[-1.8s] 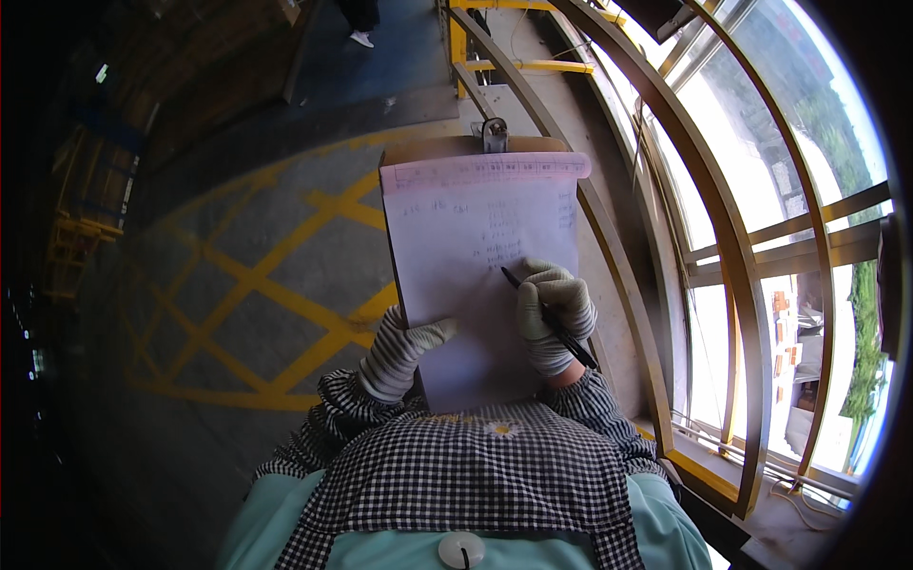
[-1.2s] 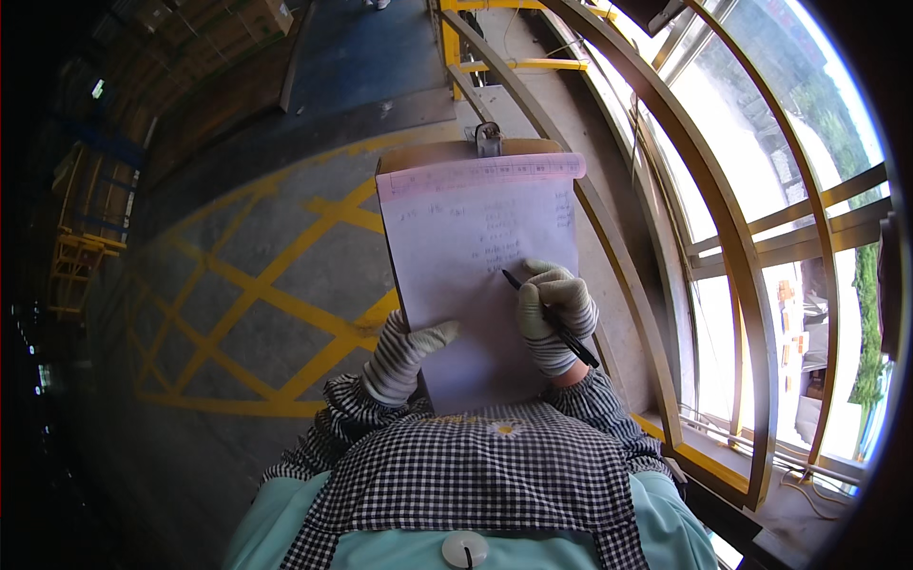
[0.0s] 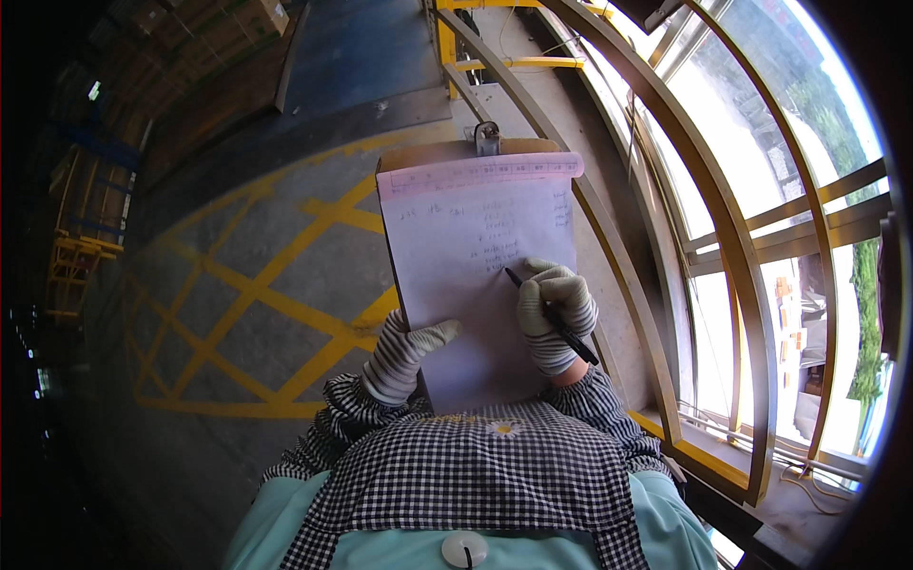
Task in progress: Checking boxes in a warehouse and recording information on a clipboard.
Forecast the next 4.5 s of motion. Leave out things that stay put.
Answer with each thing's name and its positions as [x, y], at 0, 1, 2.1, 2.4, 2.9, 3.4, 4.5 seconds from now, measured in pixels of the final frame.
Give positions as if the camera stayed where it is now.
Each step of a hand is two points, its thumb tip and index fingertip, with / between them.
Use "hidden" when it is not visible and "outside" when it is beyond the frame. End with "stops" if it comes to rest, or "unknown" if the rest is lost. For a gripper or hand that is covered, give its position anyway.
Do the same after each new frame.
clipboard with pink paper pad: [479, 271] [478, 270] [477, 267] [478, 264] [477, 263] [476, 264] [475, 251]
black pen: [552, 316] [560, 314] [563, 308] [572, 308] [566, 305] [565, 308] [573, 281]
right hand: [526, 279]/[541, 295] [533, 277]/[545, 291] [540, 269]/[553, 286] [547, 269]/[561, 285] [542, 270]/[555, 284] [543, 269]/[555, 286] [551, 250]/[564, 262]

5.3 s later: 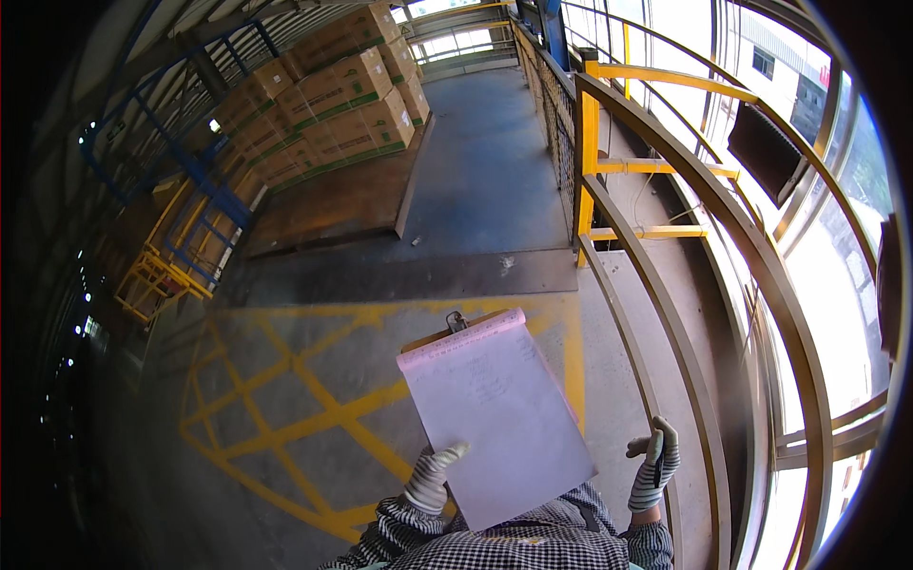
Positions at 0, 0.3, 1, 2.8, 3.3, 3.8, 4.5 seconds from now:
clipboard with pink paper pad: [494, 416] [484, 292] [420, 135] [433, 61] [435, 53] [443, 55] [426, 31]
black pen: [659, 459] [633, 280] [504, 103] hidden hidden hidden hidden
left hand: [466, 442]/[471, 431] [458, 304]/[462, 310] [411, 134]/[412, 144] [437, 56]/[438, 61] [439, 50]/[440, 53] [446, 52]/[447, 55] [430, 27]/[429, 33]
right hand: [660, 428]/[656, 416] [620, 260]/[615, 258] [498, 97]/[495, 101] [409, 24]/[407, 26] [402, 33]/[400, 36] stops

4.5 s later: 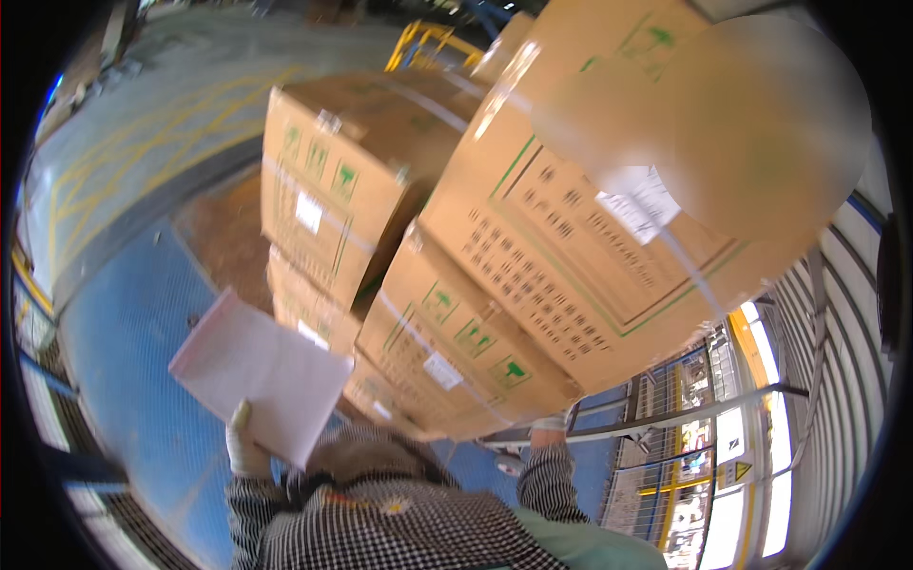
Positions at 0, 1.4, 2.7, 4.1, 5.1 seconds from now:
clipboard with pink paper pad: [262, 376] outside hidden hidden hidden
left hand: [244, 402]/[255, 389] outside unknown
right hand: [569, 368]/[555, 356] [566, 476]/[578, 456] outside unknown

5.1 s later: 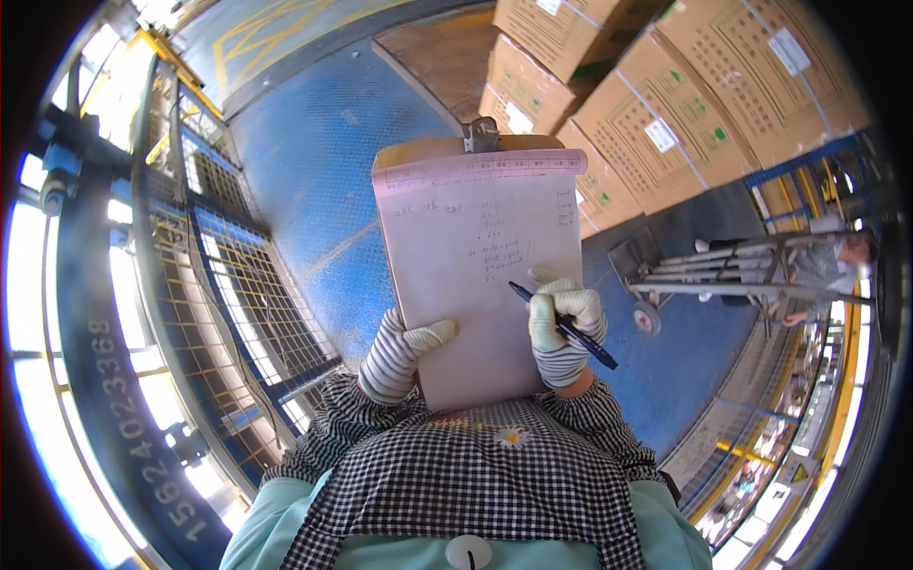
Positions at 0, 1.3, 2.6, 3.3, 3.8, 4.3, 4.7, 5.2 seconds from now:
clipboard with pink paper pad: [481, 271] [687, 481] [698, 536] [682, 554] stops
black pen: [564, 325] [697, 500] [705, 541] [696, 552] [692, 554] [706, 544] stops
left hand: [451, 321]/[453, 305] [673, 507]/[669, 491] [685, 554]/[685, 546] [670, 569]/[670, 563] stops
right hand: [527, 295]/[547, 306] [694, 484]/[700, 491] [703, 533]/[706, 537] [692, 547]/[695, 549] [690, 549]/[693, 552] [706, 536]/[707, 540] stops

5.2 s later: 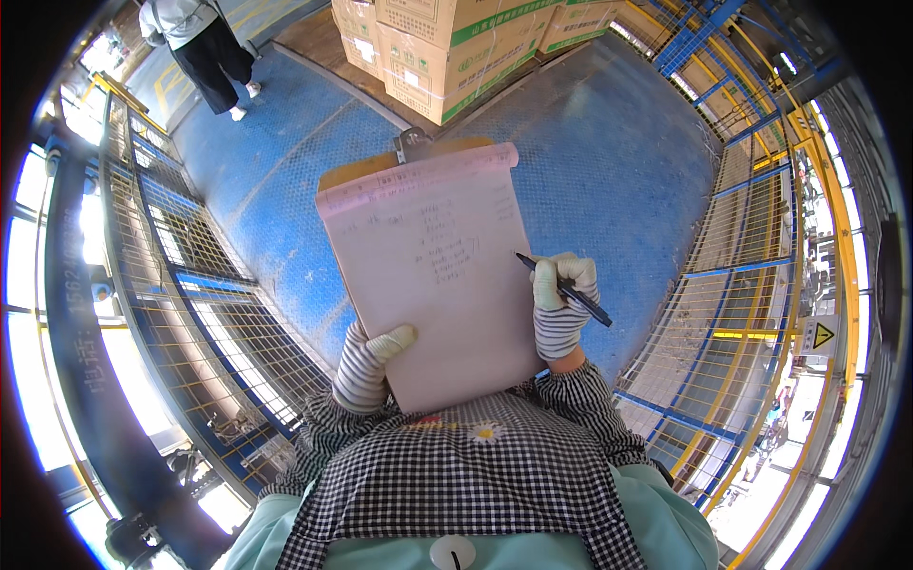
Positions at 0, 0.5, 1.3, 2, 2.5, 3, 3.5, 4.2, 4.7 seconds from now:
clipboard with pink paper pad: [434, 274] [434, 274] [419, 269] [266, 290] [180, 274] [173, 133] [142, 104] [115, 97] [116, 91]
black pen: [564, 289] [565, 287] [555, 278] [337, 276] [211, 239] [198, 84] [164, 71] [127, 72] [126, 66]
left hand: [411, 329]/[412, 307] [407, 331]/[412, 304] [397, 326]/[401, 298] [258, 330]/[266, 316] [179, 309]/[186, 296] [164, 155]/[170, 154] [135, 115]/[142, 117] [108, 108]/[113, 108] [110, 101]/[113, 100]
right hand: [542, 257]/[556, 275] [543, 256]/[557, 274] [532, 248]/[545, 264] [312, 268]/[321, 263] [199, 241]/[204, 235] [188, 96]/[193, 92] [156, 79]/[160, 76] [124, 77]/[126, 74] [124, 69]/[125, 66]

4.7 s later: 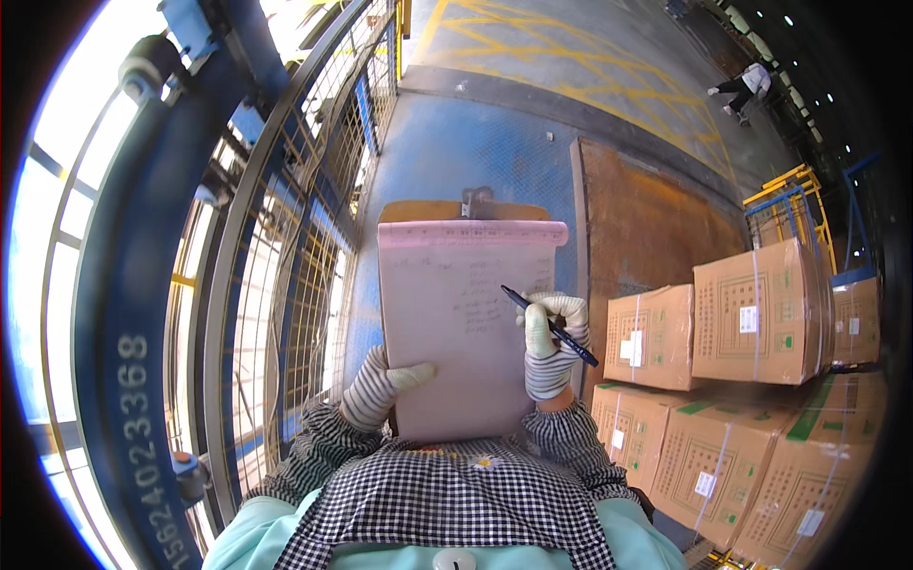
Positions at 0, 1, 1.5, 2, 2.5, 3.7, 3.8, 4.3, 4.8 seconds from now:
clipboard with pink paper pad: [464, 321] [508, 137] [554, 153] [586, 174] [598, 183] [611, 208] [611, 206] [603, 210] [600, 210]
black pen: [549, 325] [587, 164] [613, 183] [681, 240] [647, 260] [648, 277] stops
left hand: [432, 359]/[437, 343] [472, 156]/[483, 151] [512, 163]/[522, 165] [539, 174]/[547, 171] [561, 171]/[562, 176] [575, 194]/[575, 194] [573, 194]/[573, 192] [553, 191]/[557, 196] [554, 191]/[562, 191]
right hand: [533, 301]/[544, 301] [568, 143]/[581, 147] [611, 155]/[627, 133] [666, 223]/[690, 212] [639, 236]/[637, 225] [648, 256]/[642, 241] [648, 254]/[643, 240] [647, 253]/[646, 242] [639, 255]/[640, 243]

